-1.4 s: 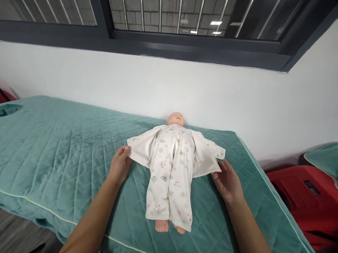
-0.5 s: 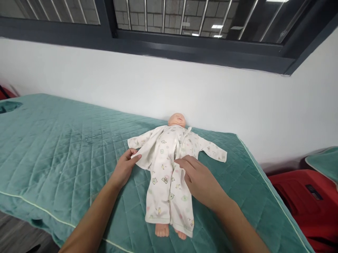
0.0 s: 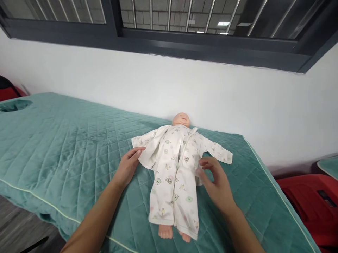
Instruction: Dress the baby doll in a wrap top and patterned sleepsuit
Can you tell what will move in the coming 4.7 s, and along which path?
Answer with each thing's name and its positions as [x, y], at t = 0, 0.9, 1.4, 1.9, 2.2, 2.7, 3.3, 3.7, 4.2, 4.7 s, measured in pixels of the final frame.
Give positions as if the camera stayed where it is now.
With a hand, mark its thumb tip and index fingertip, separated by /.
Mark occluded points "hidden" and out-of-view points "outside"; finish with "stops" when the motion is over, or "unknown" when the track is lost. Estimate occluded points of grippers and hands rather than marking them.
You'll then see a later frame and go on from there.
left hand: [142, 150]/[146, 149] [177, 158]/[181, 155] [175, 127]/[179, 127] [176, 129]/[176, 130] [181, 123]/[182, 124] [182, 125]/[182, 124] [183, 126]/[183, 123] [181, 131]/[183, 122] [178, 131]/[184, 130] [178, 128]/[183, 129]
right hand: [200, 170]/[199, 164] [205, 151]/[202, 150] [183, 129]/[186, 132] [187, 128]/[187, 132] [187, 127]/[185, 129] [186, 127]/[182, 126] [181, 132]/[182, 129] [180, 133]/[182, 129] [181, 132]/[183, 130] [183, 131]/[182, 131]

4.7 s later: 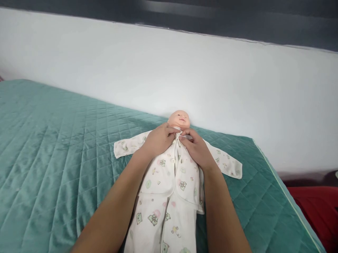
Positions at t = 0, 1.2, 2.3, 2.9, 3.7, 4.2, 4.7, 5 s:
left hand: [174, 133]/[182, 133] [172, 145]/[175, 141] [176, 145]/[175, 146] [174, 146]/[174, 144] [172, 151]/[172, 143] [172, 150]/[171, 144] [170, 148]/[170, 150] [170, 164]/[170, 163]
right hand: [182, 137]/[180, 137] [177, 149]/[182, 146] [174, 151]/[176, 147] [172, 153]/[177, 147] [172, 156]/[170, 147] [178, 151]/[176, 146] [181, 148]/[183, 155] [173, 165]/[186, 169]

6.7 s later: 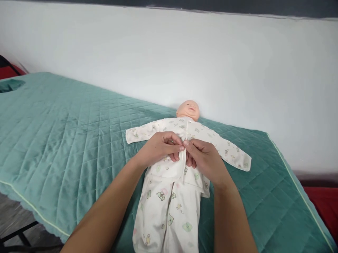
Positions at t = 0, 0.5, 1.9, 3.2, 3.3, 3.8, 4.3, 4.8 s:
left hand: [186, 149]/[181, 149] [183, 149]/[181, 149] [181, 153]/[179, 158] [172, 161]/[182, 153] [174, 156]/[182, 148] [182, 150]/[180, 153] [176, 154]/[179, 156] [175, 154]/[178, 154]
right hand: [185, 141]/[189, 159] [187, 142]/[183, 143] [185, 141]/[180, 142] [184, 145]/[183, 145] [187, 142]/[185, 144] [184, 150]/[181, 144] [185, 152]/[179, 144] [185, 149]/[181, 144]

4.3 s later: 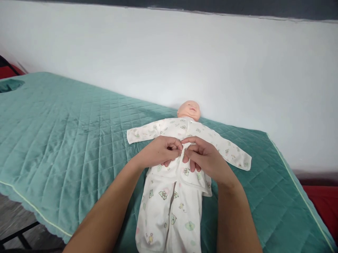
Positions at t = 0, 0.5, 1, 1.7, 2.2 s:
left hand: [177, 153]/[181, 156] [177, 153]/[179, 153] [172, 131]/[176, 126] [135, 139]/[132, 127] [130, 137]/[132, 130]
right hand: [187, 151]/[180, 144] [187, 148]/[183, 143] [199, 135]/[198, 127] [233, 173]/[244, 163] [231, 166]/[241, 159]

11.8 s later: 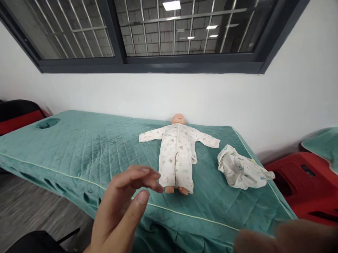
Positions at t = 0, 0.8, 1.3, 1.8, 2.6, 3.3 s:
left hand: [142, 192]/[145, 173] [117, 175]/[120, 155] unknown

